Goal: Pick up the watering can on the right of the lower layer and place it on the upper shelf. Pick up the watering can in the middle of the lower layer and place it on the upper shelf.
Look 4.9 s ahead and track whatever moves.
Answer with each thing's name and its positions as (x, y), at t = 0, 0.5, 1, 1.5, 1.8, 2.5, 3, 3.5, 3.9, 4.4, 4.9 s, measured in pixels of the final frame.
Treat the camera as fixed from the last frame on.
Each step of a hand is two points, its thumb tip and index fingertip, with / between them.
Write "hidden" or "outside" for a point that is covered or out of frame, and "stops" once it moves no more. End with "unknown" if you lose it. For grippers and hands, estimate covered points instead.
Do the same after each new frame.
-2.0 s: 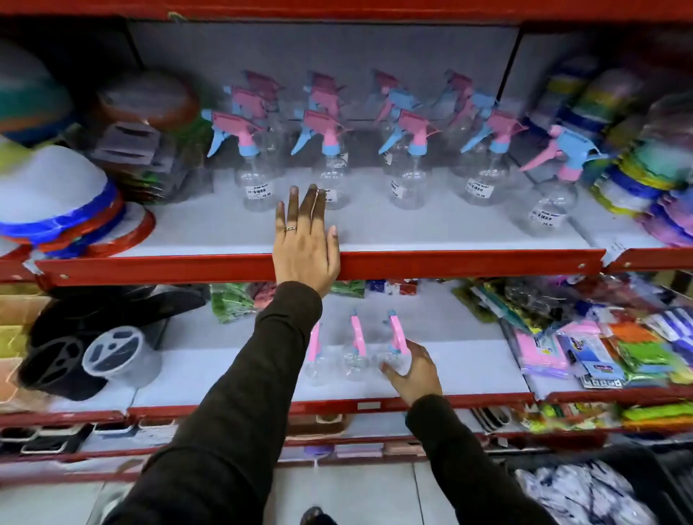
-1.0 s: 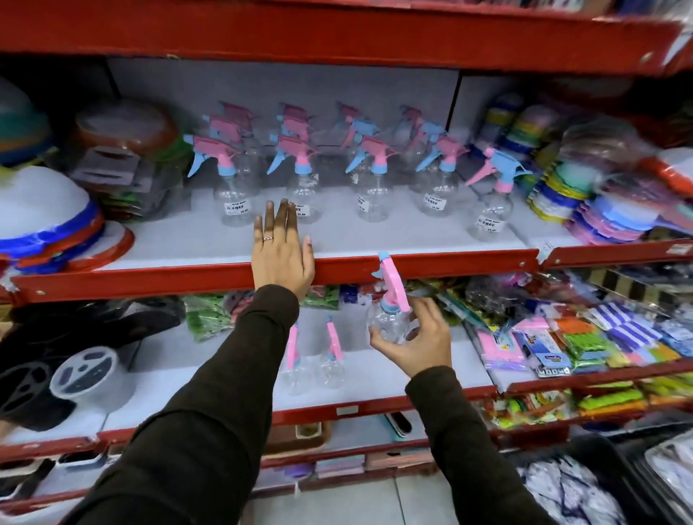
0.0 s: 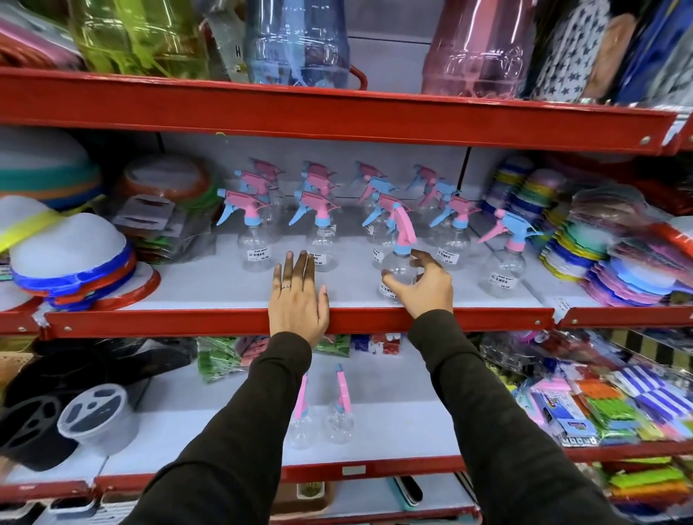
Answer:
clear spray bottle with pink head: (340, 412) (340, 412) (340, 412) (340, 412) (340, 412) (342, 403) (341, 394) (323, 274) (321, 261) stops
left hand: (321, 287)/(306, 260) (321, 287)/(307, 258) (321, 288)/(307, 259) (323, 289)/(309, 262) (260, 288)/(250, 260) (219, 285)/(207, 261) stops
right hand: (385, 272)/(408, 258) (381, 274)/(411, 257) (381, 275)/(411, 255) (376, 290)/(389, 276) (344, 364)/(347, 350) (326, 431)/(346, 408) (315, 418)/(345, 389) (297, 299)/(328, 273) (302, 279)/(330, 259) (292, 273)/(334, 259) (295, 274)/(337, 252)

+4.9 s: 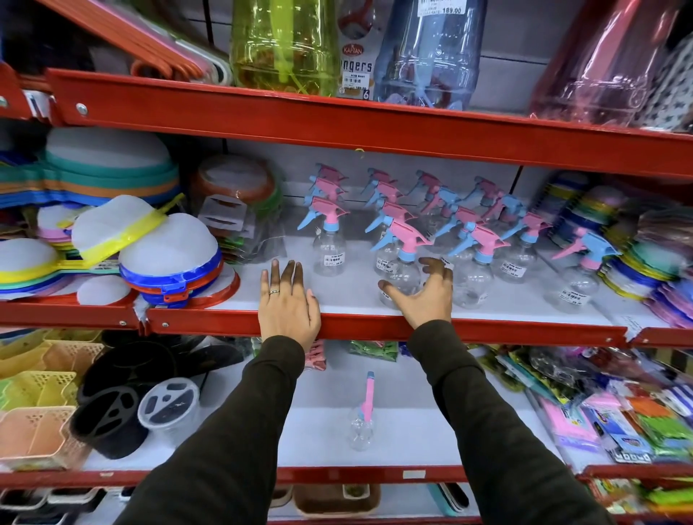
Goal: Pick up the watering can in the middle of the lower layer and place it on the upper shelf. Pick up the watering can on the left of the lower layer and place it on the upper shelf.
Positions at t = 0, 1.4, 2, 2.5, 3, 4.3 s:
clear spray bottle with pink head: (363, 418) (363, 418) (360, 416) (371, 362) (346, 268) (329, 263)
left hand: (309, 292)/(294, 270) (308, 291)/(295, 267) (308, 290)/(294, 266) (308, 294)/(294, 271) (291, 284)/(281, 260) (287, 288)/(274, 266)
right hand: (383, 282)/(419, 262) (356, 421)/(381, 395) (341, 439)/(367, 408) (348, 393)/(379, 353) (326, 298)/(355, 263) (313, 285)/(345, 267)

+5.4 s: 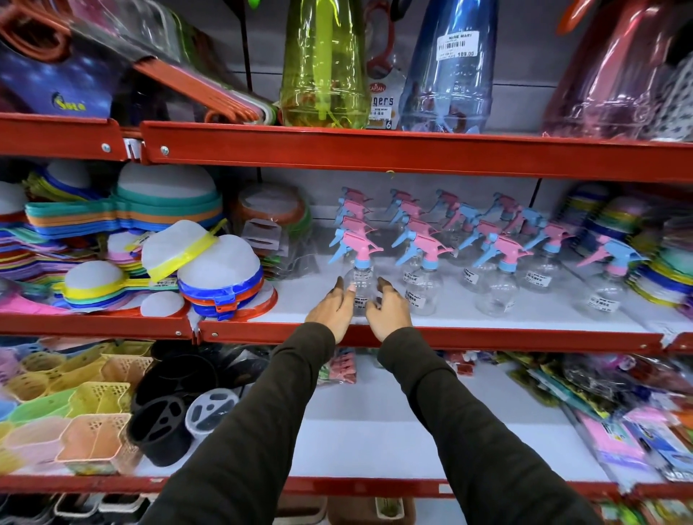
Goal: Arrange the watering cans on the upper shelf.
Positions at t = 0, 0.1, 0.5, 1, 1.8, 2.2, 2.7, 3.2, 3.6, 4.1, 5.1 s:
clear spray bottle with blue head and pink trigger: (609, 280) (609, 280) (609, 280) (609, 280) (609, 280) (609, 280) (609, 280) (609, 280) (609, 280) (608, 282) (583, 284)
left hand: (353, 288)/(342, 285) (352, 288)/(339, 279) (384, 296)/(384, 280) (416, 287)/(411, 286) (420, 289)/(405, 283) (490, 292)/(486, 287) (505, 289)/(493, 296) (510, 292)/(491, 290) (541, 296)/(532, 285) (605, 294)/(578, 286) (588, 299)/(566, 299)
right hand: (369, 303)/(379, 280) (371, 302)/(383, 279) (417, 303)/(424, 283) (437, 302)/(443, 280) (447, 302)/(449, 281) (519, 302)/(519, 282) (524, 306)/(518, 285) (524, 306)/(519, 284) (575, 307)/(564, 288) (633, 306)/(631, 290) (607, 307)/(605, 286)

